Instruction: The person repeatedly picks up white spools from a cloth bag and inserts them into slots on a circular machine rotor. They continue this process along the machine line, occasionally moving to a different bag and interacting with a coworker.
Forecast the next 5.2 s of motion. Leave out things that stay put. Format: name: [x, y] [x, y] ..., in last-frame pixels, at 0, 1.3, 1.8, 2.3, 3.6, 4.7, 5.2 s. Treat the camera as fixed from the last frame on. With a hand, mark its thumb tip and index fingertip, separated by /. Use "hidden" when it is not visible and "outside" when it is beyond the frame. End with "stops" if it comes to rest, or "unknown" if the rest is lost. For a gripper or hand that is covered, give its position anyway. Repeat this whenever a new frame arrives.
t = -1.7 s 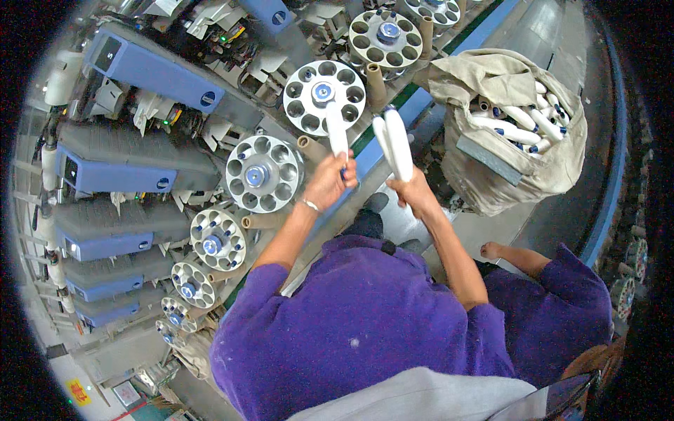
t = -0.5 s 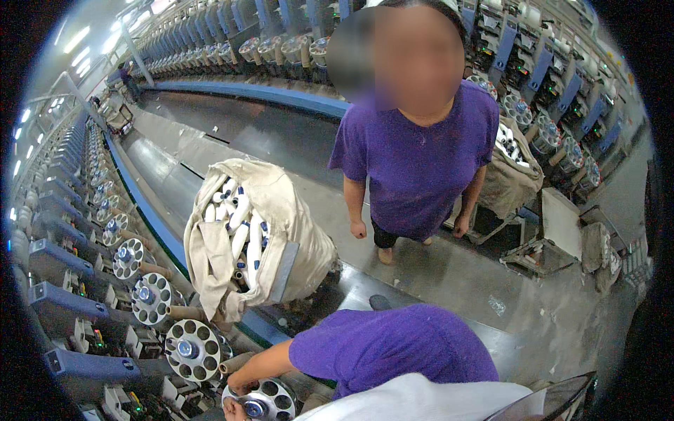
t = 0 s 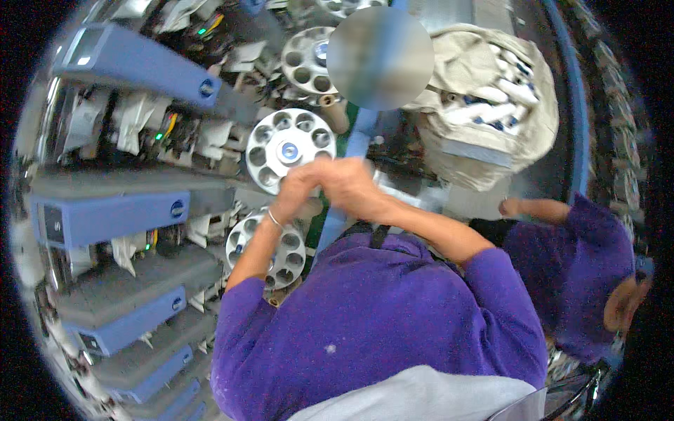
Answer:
cloth bag cart of spools: [487, 105] [487, 105] [487, 105] [487, 105] [487, 105] [475, 89] [475, 90]
left hand: [313, 170]/[319, 174] [310, 123]/[308, 125] [284, 153]/[286, 149] [292, 128]/[297, 121] [281, 149]/[282, 142] [371, 35]/[364, 25] [437, 77]/[434, 68]
right hand: [327, 176]/[317, 171] [395, 208]/[395, 202] [402, 210]/[400, 204] [414, 219]/[412, 213] [408, 226]/[406, 223] [491, 151]/[497, 140] [508, 92]/[511, 92]

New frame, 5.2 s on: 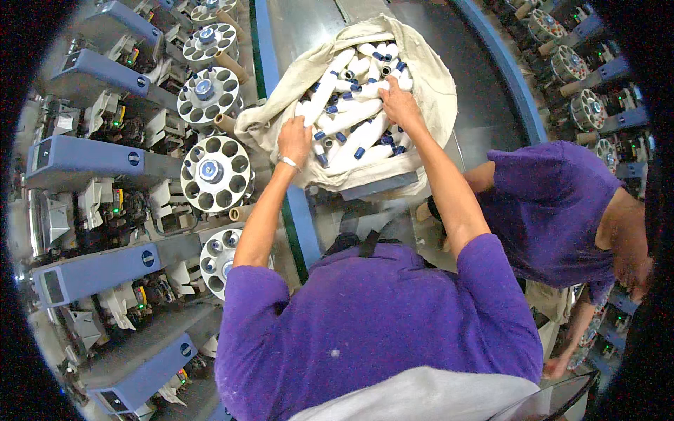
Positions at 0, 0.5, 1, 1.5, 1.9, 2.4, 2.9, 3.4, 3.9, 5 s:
cloth bag cart of spools: [353, 107] [374, 109] [363, 110] [347, 84] stops
bunch of white yarn spools: [307, 111] [290, 81] [338, 57] [364, 49] [478, 155] [497, 237] [467, 248] [355, 199] [348, 205] [341, 201]
white yarn spool with blue tip: [403, 86] [430, 153] [436, 139] [498, 129] [522, 155] [532, 261] [489, 256] [438, 238] [469, 241] [434, 256]
left hand: [308, 127]/[301, 119] [302, 78]/[301, 73] [354, 47]/[347, 40] [387, 34]/[379, 35] [505, 132]/[497, 141] [531, 202]/[524, 215] [486, 242]/[481, 237] [389, 195]/[381, 193] [375, 193]/[367, 186] [360, 200]/[358, 197]
right hand: [382, 89]/[388, 83] [418, 151]/[424, 124] [423, 165]/[441, 139] [499, 155]/[473, 133] [500, 181]/[480, 195] [521, 335]/[508, 333] [459, 254]/[460, 244] [419, 260]/[425, 256] [437, 250]/[445, 247] [424, 271]/[430, 268]

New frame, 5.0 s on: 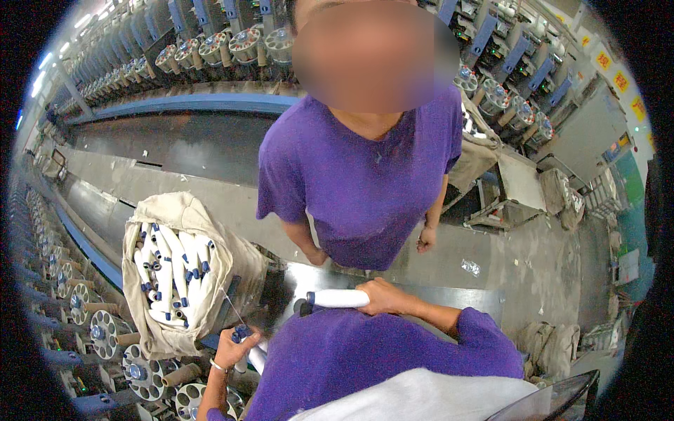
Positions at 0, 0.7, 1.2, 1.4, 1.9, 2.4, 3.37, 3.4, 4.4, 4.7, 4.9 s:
bunch of white yarn spools: [253, 349] [254, 355] [230, 364] [216, 366] outside outside outside outside outside outside outside
white yarn spool with blue tip: [341, 299] [355, 299] [332, 293] [273, 285] [250, 299] [291, 404] outside outside hidden hidden hidden
left hand: [258, 336]/[258, 335] [259, 343]/[259, 342] [227, 345]/[229, 346] [198, 349]/[204, 348] outside outside outside outside outside outside outside
right hand: [358, 308]/[359, 300] [382, 305]/[381, 298] [354, 297]/[354, 290] [300, 298]/[301, 285] [279, 305]/[275, 295] [313, 389]/[308, 387] [309, 420]/[306, 419] [305, 417]/[303, 417] outside [308, 365]/[320, 359] [284, 372]/[283, 377]

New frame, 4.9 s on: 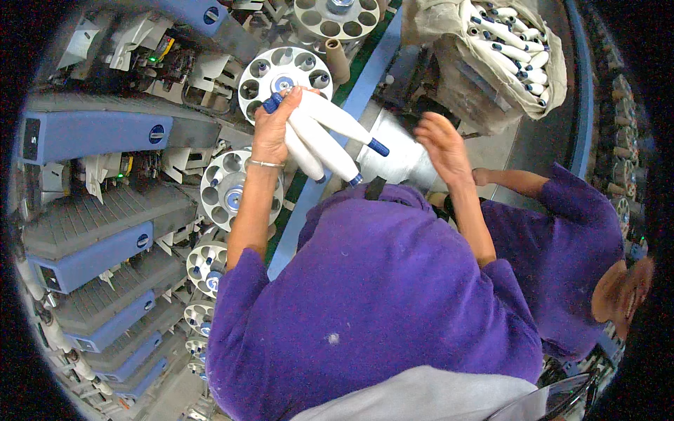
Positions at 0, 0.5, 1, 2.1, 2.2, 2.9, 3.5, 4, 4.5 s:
bunch of white yarn spools: [313, 142] [272, 169] [277, 158] [255, 136] [257, 134] hidden hidden hidden hidden
white yarn spool with blue tip: [335, 119] [286, 142] [311, 127] hidden hidden hidden hidden hidden hidden
left hand: [301, 91]/[308, 91] [248, 124]/[259, 121] [241, 118]/[263, 110] [252, 118]/[248, 122] [258, 114]/[251, 116] [133, 83]/[144, 84] [239, 73]/[247, 72] [312, 72]/[323, 61] [374, 161]/[374, 157]
right hand: [436, 124]/[425, 119] [406, 146]/[404, 156] [315, 119]/[309, 134] [282, 101]/[284, 109] [280, 94]/[283, 102] [264, 135]/[262, 124] [341, 30]/[329, 40] [416, 160]/[413, 160] [426, 188]/[424, 186]

